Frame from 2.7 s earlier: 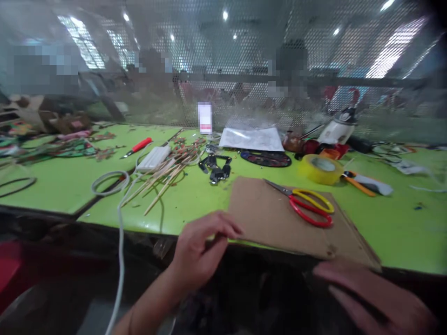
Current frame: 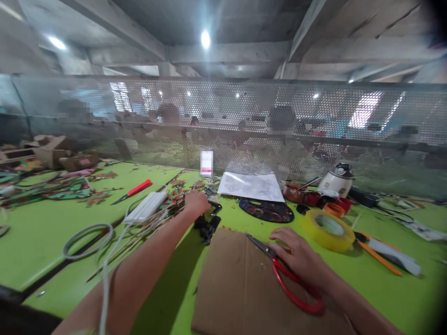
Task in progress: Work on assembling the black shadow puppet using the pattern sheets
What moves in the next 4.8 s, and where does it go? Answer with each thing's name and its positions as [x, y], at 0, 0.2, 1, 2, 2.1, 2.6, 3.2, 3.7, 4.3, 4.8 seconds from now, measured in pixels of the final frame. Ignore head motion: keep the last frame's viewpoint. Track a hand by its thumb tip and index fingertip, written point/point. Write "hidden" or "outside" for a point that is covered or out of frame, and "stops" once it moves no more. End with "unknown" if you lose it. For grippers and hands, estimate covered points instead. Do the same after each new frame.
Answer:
black shadow puppet body: [207, 213] [205, 204] [199, 200] [186, 202] [187, 203] [186, 200] [198, 206] [182, 193] [186, 197] [200, 197]
small black puppet limb piece: [213, 224] [213, 224] [213, 224] [213, 224] [213, 225] [219, 211] [208, 195] [182, 185] [189, 189] [203, 192]
small black puppet limb piece: [205, 233] [205, 233] [205, 233] [205, 233] [205, 233] [205, 233] [205, 233] [205, 233] [206, 214] [208, 194]
left hand: [208, 205]/[204, 202] [208, 198]/[203, 197] [204, 189]/[200, 191] [188, 192]/[186, 191] [191, 193]/[189, 193] [189, 188]/[187, 188] [207, 196]/[209, 197] [189, 192]/[186, 185] [193, 195]/[190, 188] [206, 198]/[205, 189]
right hand: [273, 244]/[268, 243] [275, 243]/[270, 241] [275, 244]/[271, 242] [217, 223]/[217, 218] [215, 227]/[215, 218] [223, 207]/[228, 204] [209, 198]/[210, 194] [206, 216]/[213, 220] [205, 204]/[208, 206] [213, 186]/[212, 189]

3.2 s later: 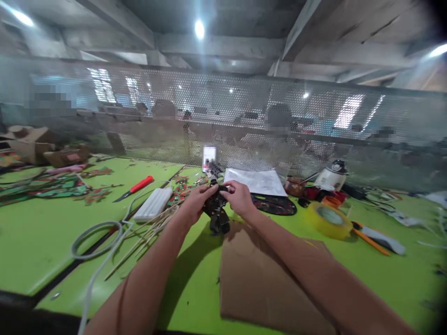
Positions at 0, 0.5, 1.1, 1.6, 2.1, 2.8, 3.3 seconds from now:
black shadow puppet body: [212, 199] [195, 187] [198, 191] [213, 191] [198, 183] stops
small black puppet limb piece: [221, 189] [196, 179] [203, 183] [217, 186] [203, 179] stops
small black puppet limb piece: [223, 223] [223, 223] [217, 207] [220, 188] [205, 184] stops
stack of white pattern sheets: [256, 181] [256, 181] [256, 181] [256, 181] [252, 181] [251, 160] [252, 180]
left hand: [221, 190]/[221, 190] [202, 186]/[197, 179] [206, 189]/[201, 183] [220, 192]/[216, 183] [207, 184]/[202, 177] stops
right hand: [221, 192]/[221, 188] [218, 209]/[224, 213] [216, 198]/[218, 201] [224, 180]/[222, 184] [257, 194]/[253, 185] [260, 176]/[262, 172] [246, 184]/[244, 179]

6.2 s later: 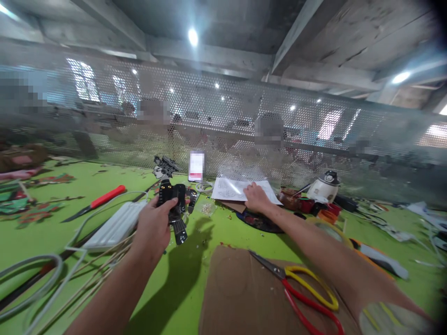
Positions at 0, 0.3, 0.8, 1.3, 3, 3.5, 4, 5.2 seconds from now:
black shadow puppet body: [172, 199] [173, 200] [181, 202] [194, 210] hidden hidden [195, 234] [195, 220]
small black puppet limb piece: [180, 195] [179, 195] [187, 196] [197, 203] hidden hidden [210, 233] [225, 253]
small black puppet limb piece: [181, 201] [180, 201] [187, 203] [197, 210] hidden hidden [207, 237] [217, 254]
small gray and white sheet: [384, 261] [384, 261] [384, 261] [384, 261] [400, 257] [411, 306] [402, 305] [299, 240]
left hand: [182, 198]/[176, 191] [181, 199]/[174, 193] [187, 199]/[179, 193] [197, 206]/[193, 201] unknown
right hand: [246, 200]/[246, 194] [253, 200]/[249, 194] [256, 232]/[252, 228] [312, 288]/[305, 277] [426, 259]/[417, 257] [430, 299]/[414, 284] [396, 281]/[387, 283] [291, 233]/[290, 214]

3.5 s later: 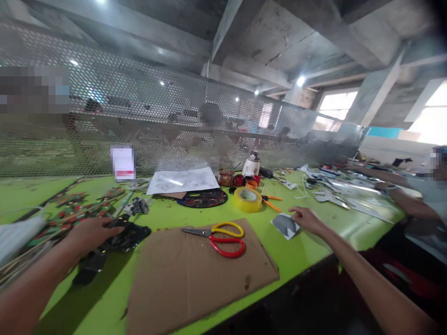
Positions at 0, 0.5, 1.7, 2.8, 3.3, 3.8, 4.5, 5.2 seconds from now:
black shadow puppet body: hidden [118, 233] [117, 218] [108, 218] [130, 242] stops
small black puppet limb piece: hidden [143, 229] [161, 241] stops
small black puppet limb piece: hidden [141, 234] [150, 244] stops
stack of white pattern sheets: [183, 181] [183, 181] [183, 181] [183, 181] [183, 181] [183, 181] [180, 181] [182, 161]
small gray and white sheet: [286, 225] [281, 226] [226, 209] [233, 206] [232, 207] [266, 206] [285, 226] hidden
right hand: [291, 217]/[287, 213] [278, 214]/[276, 217] [219, 205]/[219, 192] [228, 197]/[230, 193] [228, 198]/[228, 196] [260, 195]/[259, 197] [198, 193]/[195, 184] [203, 176]/[203, 172]

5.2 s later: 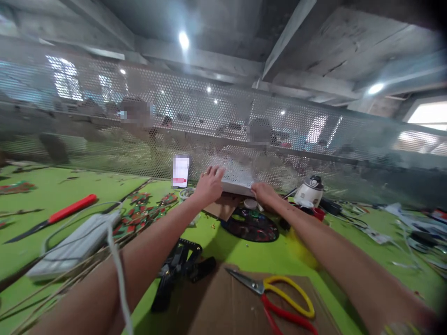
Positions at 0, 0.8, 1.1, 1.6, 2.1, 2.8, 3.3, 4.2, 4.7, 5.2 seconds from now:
stack of white pattern sheets: [234, 177] [229, 196] [230, 192] [229, 194] [232, 196] [230, 193] [229, 194] [230, 196] [231, 197] [231, 191]
left hand: [220, 185]/[225, 169] [207, 206]/[206, 210] [210, 197]/[210, 201] [209, 201]/[210, 203] [210, 186]/[212, 189] [212, 196]/[211, 199] [212, 199]/[210, 204] [215, 200]/[213, 202] [214, 186]/[216, 187] [213, 183]/[216, 183]
right hand: [251, 195]/[252, 189] [246, 216]/[242, 207] [247, 205]/[248, 208] [246, 205]/[250, 209] unknown

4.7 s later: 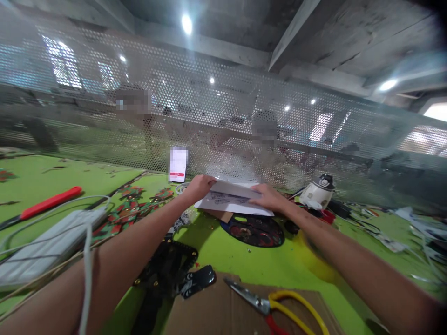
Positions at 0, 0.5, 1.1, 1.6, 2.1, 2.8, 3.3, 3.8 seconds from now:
stack of white pattern sheets: [233, 195] [232, 189] [235, 183] [231, 196] [231, 196] [232, 198] [230, 199] [227, 203]
left hand: [214, 182]/[216, 183] [213, 178]/[216, 178] [212, 174]/[214, 173] [204, 206]/[206, 205] [201, 204]/[204, 209] [195, 207]/[197, 213] [200, 191]/[203, 203] [201, 217]/[206, 204]
right hand: [250, 200]/[248, 192] [252, 197]/[255, 198] [257, 182]/[259, 186] [249, 216]/[250, 213] [250, 213]/[253, 218] [250, 219]/[249, 221] [254, 203]/[251, 205] [239, 215]/[236, 200]

